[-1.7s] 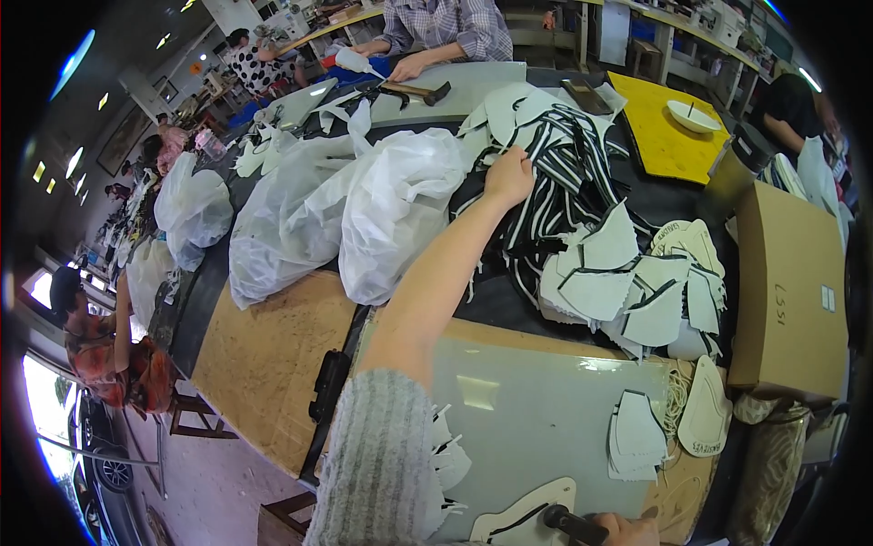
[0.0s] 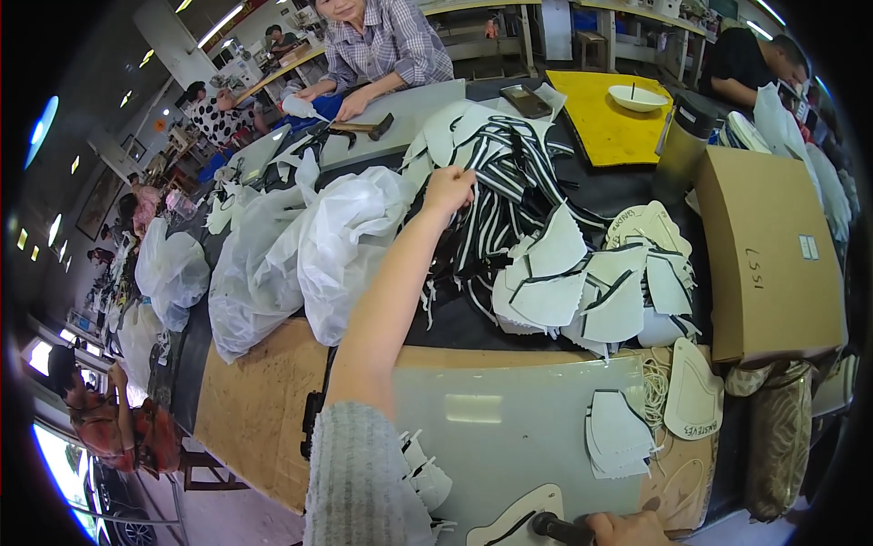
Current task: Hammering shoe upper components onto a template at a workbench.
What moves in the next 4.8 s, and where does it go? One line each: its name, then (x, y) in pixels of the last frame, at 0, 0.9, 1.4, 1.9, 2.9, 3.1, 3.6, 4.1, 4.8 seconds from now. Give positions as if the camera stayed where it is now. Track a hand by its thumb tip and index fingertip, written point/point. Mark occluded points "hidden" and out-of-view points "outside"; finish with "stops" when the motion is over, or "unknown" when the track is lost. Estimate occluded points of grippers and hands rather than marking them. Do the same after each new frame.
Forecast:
wooden-handled hammer: (573, 532) (574, 533) (581, 530) (576, 532) (586, 525) (592, 519) (586, 510) (580, 532) (573, 545)
bunch of black-and-white striped strips: (494, 184) (488, 181) (464, 197) (489, 190) (468, 220) (468, 220) (468, 220) (501, 188) (486, 196)
left hand: (469, 165)/(471, 188) (459, 151)/(463, 174) (436, 136)/(407, 130) (475, 172)/(454, 169) (508, 174)/(502, 158) (685, 295)/(713, 270) (656, 394)/(678, 382) (484, 195)/(492, 175) (440, 147)/(452, 165)

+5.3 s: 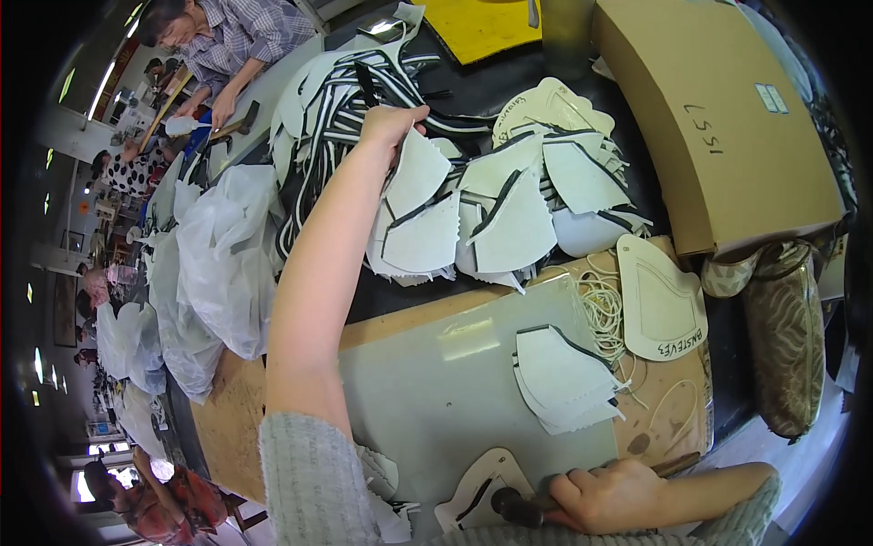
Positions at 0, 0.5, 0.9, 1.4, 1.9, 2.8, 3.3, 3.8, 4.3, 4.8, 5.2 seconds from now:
wooden-handled hammer: (546, 515) (547, 513) (546, 514) (563, 478) (538, 458) (589, 443) (630, 428) (589, 451) (535, 444) (569, 429) (562, 441)
bunch of black-and-white striped strips: (357, 109) (354, 95) (350, 95) (301, 210) stops
left hand: (427, 105)/(420, 118) (409, 79)/(402, 77) (406, 81)/(397, 74) (440, 69)/(422, 53) (605, 454)/(633, 439) (490, 517)/(485, 518) (491, 491)/(487, 489) (510, 481)/(500, 471) (482, 477)/(468, 461) (197, 282)/(209, 348) (303, 185)/(315, 220)
right hand: (544, 517)/(577, 495) (545, 520)/(579, 497) (546, 518)/(573, 495) (552, 502)/(580, 481) (538, 479)/(559, 450) (566, 461)/(590, 437) (611, 446)/(623, 426) (564, 470)/(589, 443) (542, 463)/(573, 436) (568, 450)/(590, 429) (552, 460)/(581, 444)

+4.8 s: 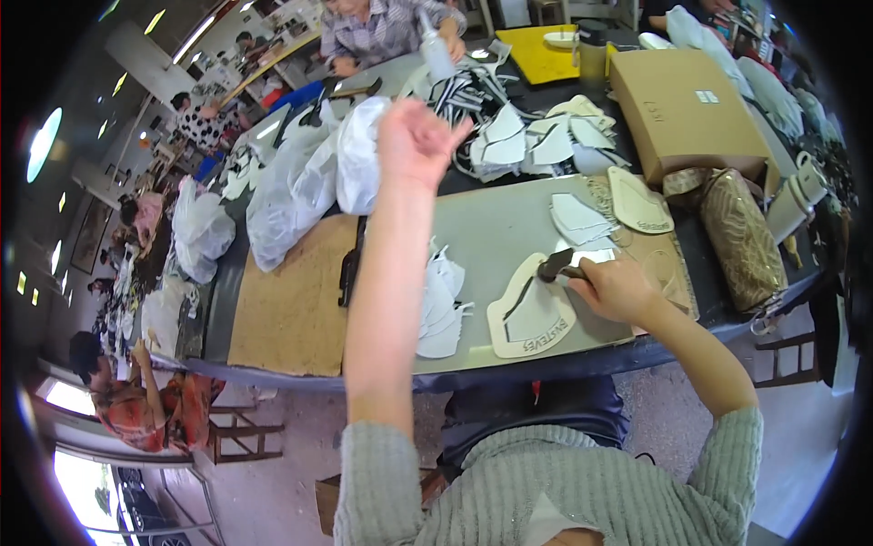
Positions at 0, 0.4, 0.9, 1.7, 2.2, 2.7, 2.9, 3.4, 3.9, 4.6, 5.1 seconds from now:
wooden-handled hammer: (573, 272) (569, 286) (562, 288) (571, 244) (588, 270) (605, 296) (599, 216) (571, 204) (601, 228) (617, 228) (588, 274)
left hand: (415, 99)/(406, 122) (437, 110)/(437, 129) (496, 104)/(483, 114) (476, 39)/(509, 39) (732, 14)/(804, 112) (620, 56)/(618, 37) (337, 181)/(367, 163) (388, 146)/(402, 134) (483, 136)/(481, 144) (390, 181)/(410, 167) (538, 354)/(532, 311)
right hand: (573, 285)/(588, 280) (563, 300)/(583, 294) (560, 302)/(581, 295) (568, 250)/(578, 271) (563, 260)/(567, 250) (575, 236)/(572, 246) (600, 171)/(587, 191) (576, 178)/(583, 205) (597, 189)/(592, 211) (620, 187)/(607, 208) (585, 280)/(596, 276)

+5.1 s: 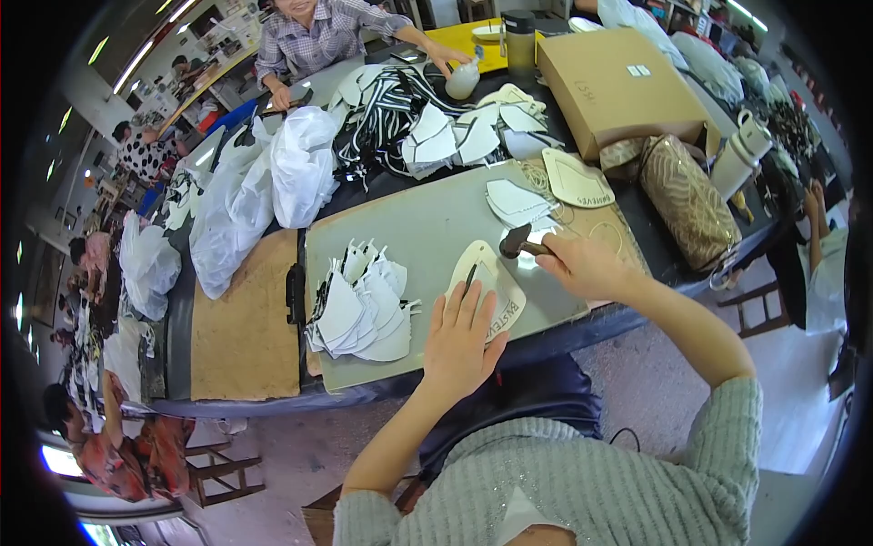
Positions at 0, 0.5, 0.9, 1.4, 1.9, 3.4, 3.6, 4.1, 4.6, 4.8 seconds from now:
wooden-handled hammer: (543, 250) (523, 211) (538, 249) (533, 256) (528, 255) (531, 240) (536, 249) (533, 261) (529, 275) (527, 276)
left hand: (502, 335)/(490, 292) (374, 342)/(374, 289) (370, 291)/(405, 262) (469, 340)/(473, 306) (487, 299)/(479, 271) (488, 304)/(483, 273) (486, 307)/(487, 276) (484, 307)/(483, 276) (480, 318)/(482, 289) (480, 315)/(480, 288)
right hand: (540, 256)/(551, 252) (513, 206)/(520, 242) (526, 222)/(530, 249) (529, 265)/(548, 260) (527, 268)/(545, 253) (528, 253)/(544, 242) (534, 260)/(550, 247) (534, 274)/(548, 257) (534, 281)/(546, 262) (532, 283)/(545, 264)

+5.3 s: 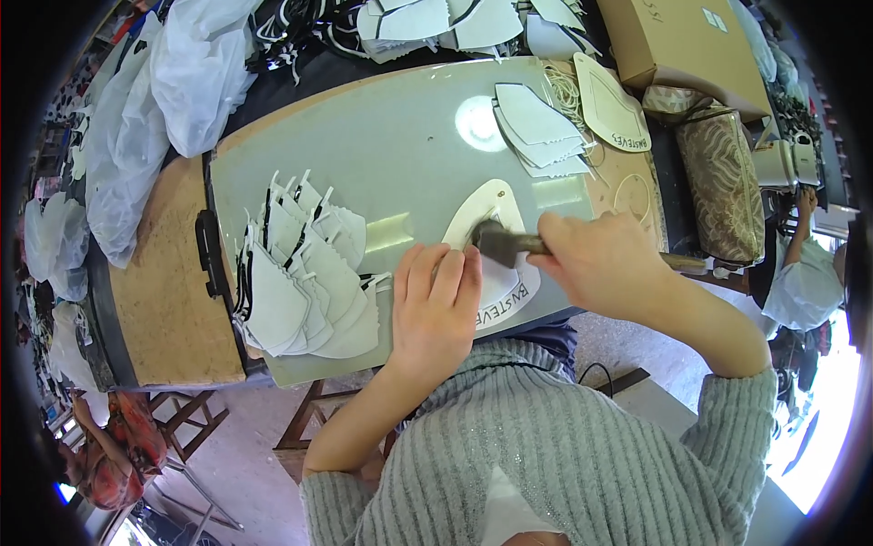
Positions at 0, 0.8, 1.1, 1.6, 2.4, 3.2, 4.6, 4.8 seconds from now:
wooden-handled hammer: (537, 246) (553, 205) (549, 221) (538, 244) (530, 251) (524, 256) (509, 280) (508, 267)
left hand: (466, 288)/(470, 253) (464, 290)/(464, 257) (458, 283)/(466, 256) (464, 293)/(467, 258) (461, 298)/(461, 271) (454, 301)/(457, 276) (461, 304)/(439, 301) (461, 302)/(430, 309)
right hand: (537, 256)/(563, 236) (541, 241)/(568, 227) (546, 247)/(573, 234) (529, 259)/(561, 245) (527, 270)/(558, 252) (524, 271)/(551, 247) (507, 299)/(532, 269) (504, 290)/(531, 264)

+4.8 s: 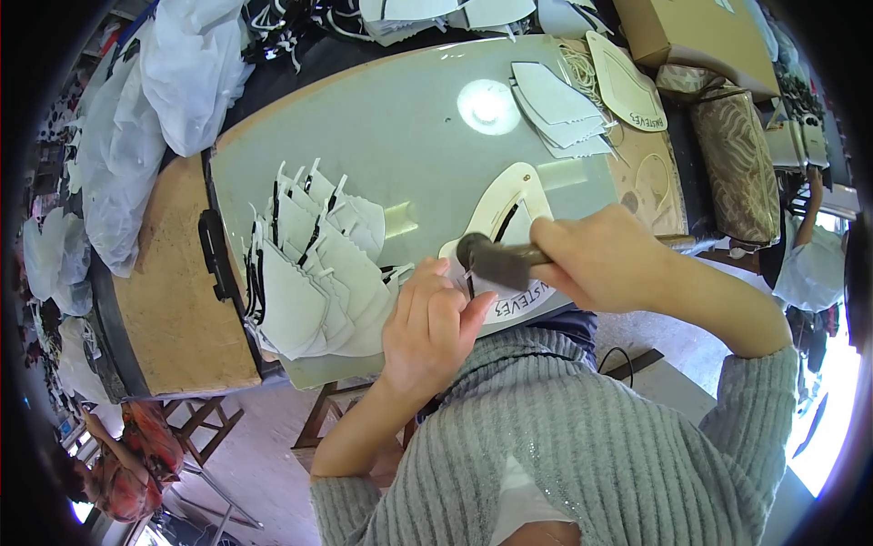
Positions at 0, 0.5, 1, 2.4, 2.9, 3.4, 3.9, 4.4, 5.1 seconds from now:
wooden-handled hammer: (537, 255) (532, 254) (594, 181) (556, 221) (556, 218) (556, 202) (583, 227) (573, 229) (572, 222)
white shoe upper piece with black trim: (516, 232) (516, 232) (516, 232) (516, 232) (516, 232) (516, 232) (516, 232) (517, 262) (347, 289)
left hand: (487, 293)/(457, 302) (484, 297)/(458, 291) (484, 302)/(476, 272) (479, 300)/(475, 271) (480, 299)/(471, 270) (472, 296)/(471, 268) (495, 275)/(530, 243) (524, 274)/(545, 259) (349, 297)/(322, 254)
right hand: (534, 280)/(561, 251) (536, 269)/(560, 246) (573, 225)/(596, 209) (562, 235)/(585, 211) (555, 237)/(578, 214) (554, 240)/(578, 220) (559, 261)/(576, 242) (560, 240)/(569, 237) (559, 236)/(568, 240)

